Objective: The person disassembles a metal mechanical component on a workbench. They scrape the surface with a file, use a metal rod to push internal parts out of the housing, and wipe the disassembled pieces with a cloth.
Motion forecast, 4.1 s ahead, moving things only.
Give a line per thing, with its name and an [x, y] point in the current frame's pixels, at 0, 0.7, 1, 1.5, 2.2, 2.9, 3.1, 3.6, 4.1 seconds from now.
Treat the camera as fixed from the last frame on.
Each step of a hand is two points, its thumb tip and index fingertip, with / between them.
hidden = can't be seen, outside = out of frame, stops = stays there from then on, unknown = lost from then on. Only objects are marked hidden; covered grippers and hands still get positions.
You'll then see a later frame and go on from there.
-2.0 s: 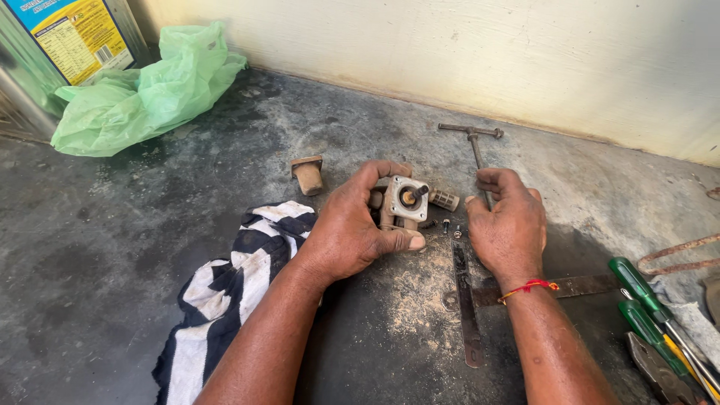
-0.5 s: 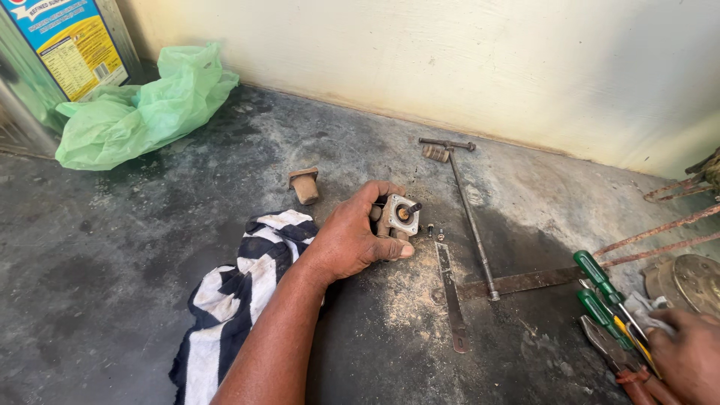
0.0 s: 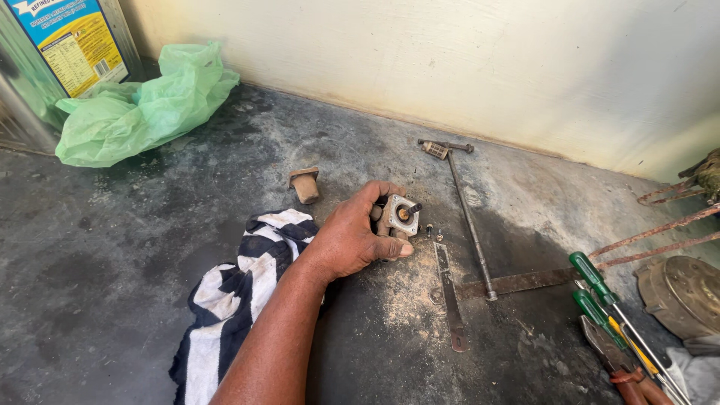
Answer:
metal valve housing with square flange: [396, 217] [403, 228] [409, 236] [401, 234] [405, 233] [406, 234] [395, 240] [397, 236] [405, 233]
light grey rag: [695, 373] [542, 251] [425, 207] [460, 264] [457, 301] [437, 256] [420, 279] [427, 281] [437, 269]
left hand: [413, 256]/[401, 193] [413, 259]/[410, 205] [417, 266]/[412, 211] stops
right hand: [682, 331]/[686, 310] [560, 225]/[561, 203] [440, 219]/[421, 206] [459, 244]/[441, 231] [422, 233]/[441, 232] [472, 203]/[460, 190] [425, 240]/[418, 227] [441, 226]/[445, 232] [459, 218]/[443, 209]

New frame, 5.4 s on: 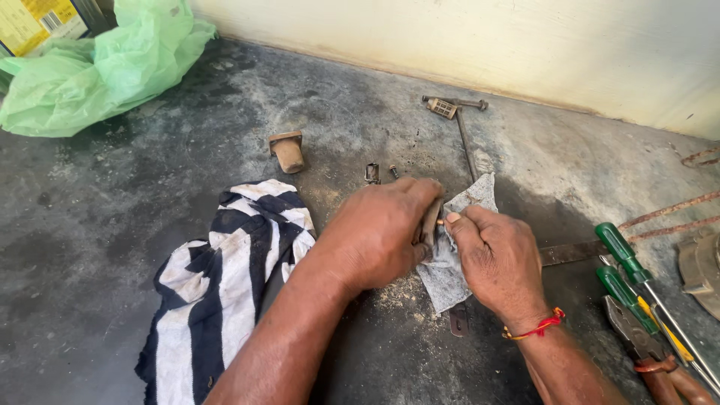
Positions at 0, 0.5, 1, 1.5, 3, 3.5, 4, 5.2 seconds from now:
metal valve housing with square flange: [429, 226] [410, 229] [401, 233] [390, 224] [388, 226] [387, 227] [386, 224] [384, 211]
light grey rag: [452, 247] [455, 235] [452, 220] [466, 237] [435, 226] [447, 232] [431, 230] [434, 239]
left hand: [422, 254]/[434, 196] [397, 271]/[411, 174] [393, 275]/[414, 181] [385, 255]/[400, 168] [386, 258]/[407, 164] [384, 259]/[402, 160] [381, 258]/[403, 165] [403, 215]/[376, 178]
right hand: [452, 215]/[459, 236] [425, 235]/[435, 228] [421, 228]/[436, 242] [503, 203]/[503, 216] [411, 245]/[414, 221] [465, 235]/[471, 230] [407, 252]/[415, 231] [437, 253]/[440, 232]

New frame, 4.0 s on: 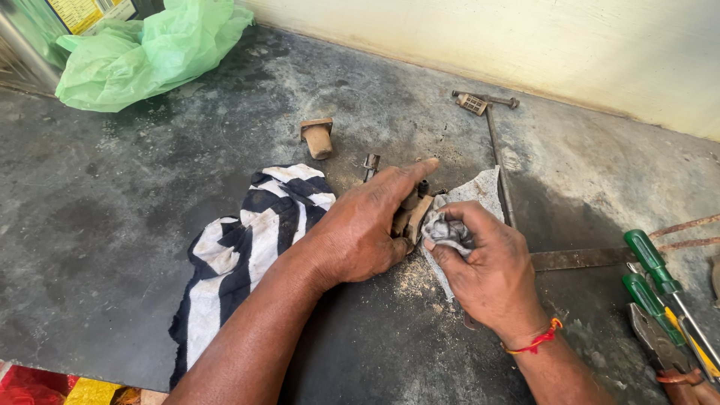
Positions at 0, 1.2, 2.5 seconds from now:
metal valve housing with square flange: [412, 216] [412, 202] [394, 179]
light grey rag: [456, 225] [461, 233] [503, 218]
left hand: [405, 249]/[434, 157] [434, 206]/[404, 170] [367, 149]/[373, 130]
right hand: [430, 245]/[440, 225] [463, 247]/[467, 226] [551, 193]/[553, 184]

